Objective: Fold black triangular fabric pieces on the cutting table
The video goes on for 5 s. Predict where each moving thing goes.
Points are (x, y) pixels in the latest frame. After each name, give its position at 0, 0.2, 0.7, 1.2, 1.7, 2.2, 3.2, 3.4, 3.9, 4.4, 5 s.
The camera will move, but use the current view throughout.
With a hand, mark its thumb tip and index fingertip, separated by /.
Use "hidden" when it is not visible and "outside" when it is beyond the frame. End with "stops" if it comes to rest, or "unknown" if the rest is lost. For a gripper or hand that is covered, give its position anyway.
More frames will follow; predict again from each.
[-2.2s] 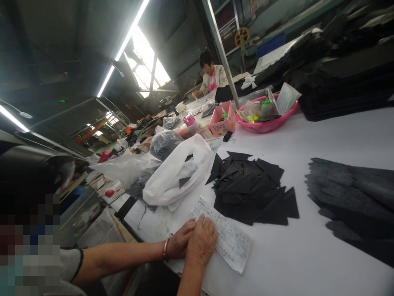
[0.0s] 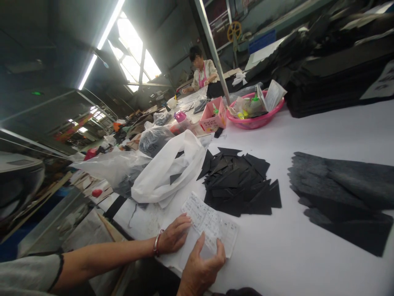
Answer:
left hand: (183, 235)/(191, 227) (183, 234)/(193, 227) (183, 241)/(196, 225) (190, 246)/(198, 229) (191, 244)/(200, 228) (194, 255)/(204, 232) (193, 235)/(205, 228) (196, 245)/(210, 240) (206, 255)/(216, 235) stops
right hand: (203, 238)/(218, 238) (214, 242)/(221, 237) (223, 240)/(233, 233) (225, 239)/(229, 235) (226, 244)/(232, 234) (227, 248)/(243, 239) (226, 248)/(240, 240) (229, 249)/(251, 247) unknown

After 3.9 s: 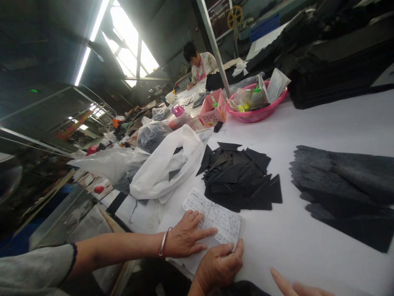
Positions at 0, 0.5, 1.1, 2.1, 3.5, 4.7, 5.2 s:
left hand: (205, 249)/(216, 230) (207, 251)/(217, 229) (207, 250)/(218, 229) (209, 244)/(216, 214) (215, 241)/(221, 214) (218, 246)/(225, 215) (205, 231)/(215, 218)

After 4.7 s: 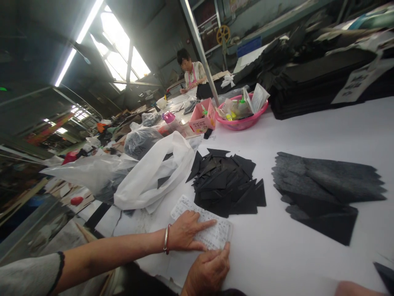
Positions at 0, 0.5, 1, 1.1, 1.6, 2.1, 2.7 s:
left hand: (207, 254)/(214, 221) (194, 240)/(204, 225) (200, 258)/(209, 243) (202, 261)/(211, 243) (197, 251)/(208, 237) (208, 260)/(216, 245) (190, 251)/(202, 242)

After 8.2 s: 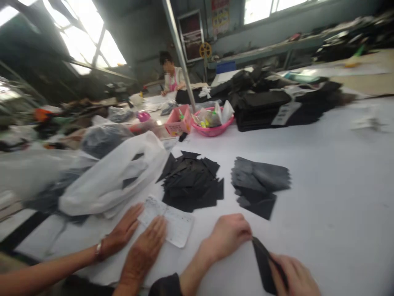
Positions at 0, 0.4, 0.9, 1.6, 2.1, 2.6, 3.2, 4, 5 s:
black triangular fabric piece: (266, 265) (267, 268) (267, 271) stops
left hand: (253, 238)/(252, 239) (250, 241)/(249, 240) (258, 245)/(260, 246) (253, 247)/(252, 249) (251, 253)/(256, 247) stops
right hand: (258, 251)/(254, 246) (276, 267)/(273, 258) (277, 269)/(270, 258) (278, 273)/(267, 251) (278, 274)/(265, 254) (279, 274)/(265, 254) (277, 273)/(263, 250) stops

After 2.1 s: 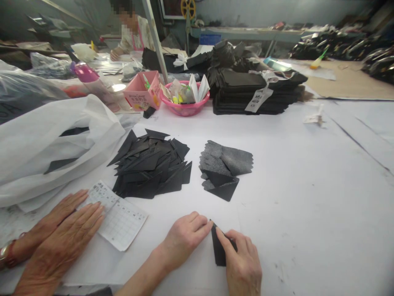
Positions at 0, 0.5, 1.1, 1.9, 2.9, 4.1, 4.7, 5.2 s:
right hand: (226, 245)/(219, 229) (227, 245)/(219, 229) (225, 245)/(218, 226) (225, 245)/(217, 227) (225, 244)/(217, 227) (226, 240)/(221, 222) (217, 228)/(215, 222) (218, 226)/(217, 224)

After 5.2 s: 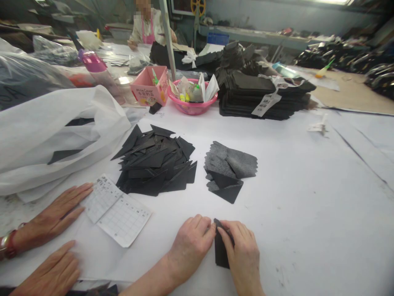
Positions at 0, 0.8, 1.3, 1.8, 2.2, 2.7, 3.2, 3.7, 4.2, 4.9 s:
black triangular fabric piece: (221, 244) (219, 247) (219, 247) (219, 247) (215, 244) (211, 239) (214, 240) (215, 241) (212, 233) (215, 232)
left hand: (210, 230)/(214, 229) (213, 232)/(219, 224) (211, 233)/(218, 225) (211, 231)/(217, 225) (208, 226)/(214, 219) stops
right hand: (223, 228)/(221, 226) (225, 239)/(220, 229) (224, 241)/(220, 229) (224, 241)/(219, 229) (220, 235)/(216, 224) (219, 232)/(215, 221) (226, 242)/(221, 232) (228, 246)/(221, 232) (222, 235)/(216, 222) (228, 243)/(221, 230)

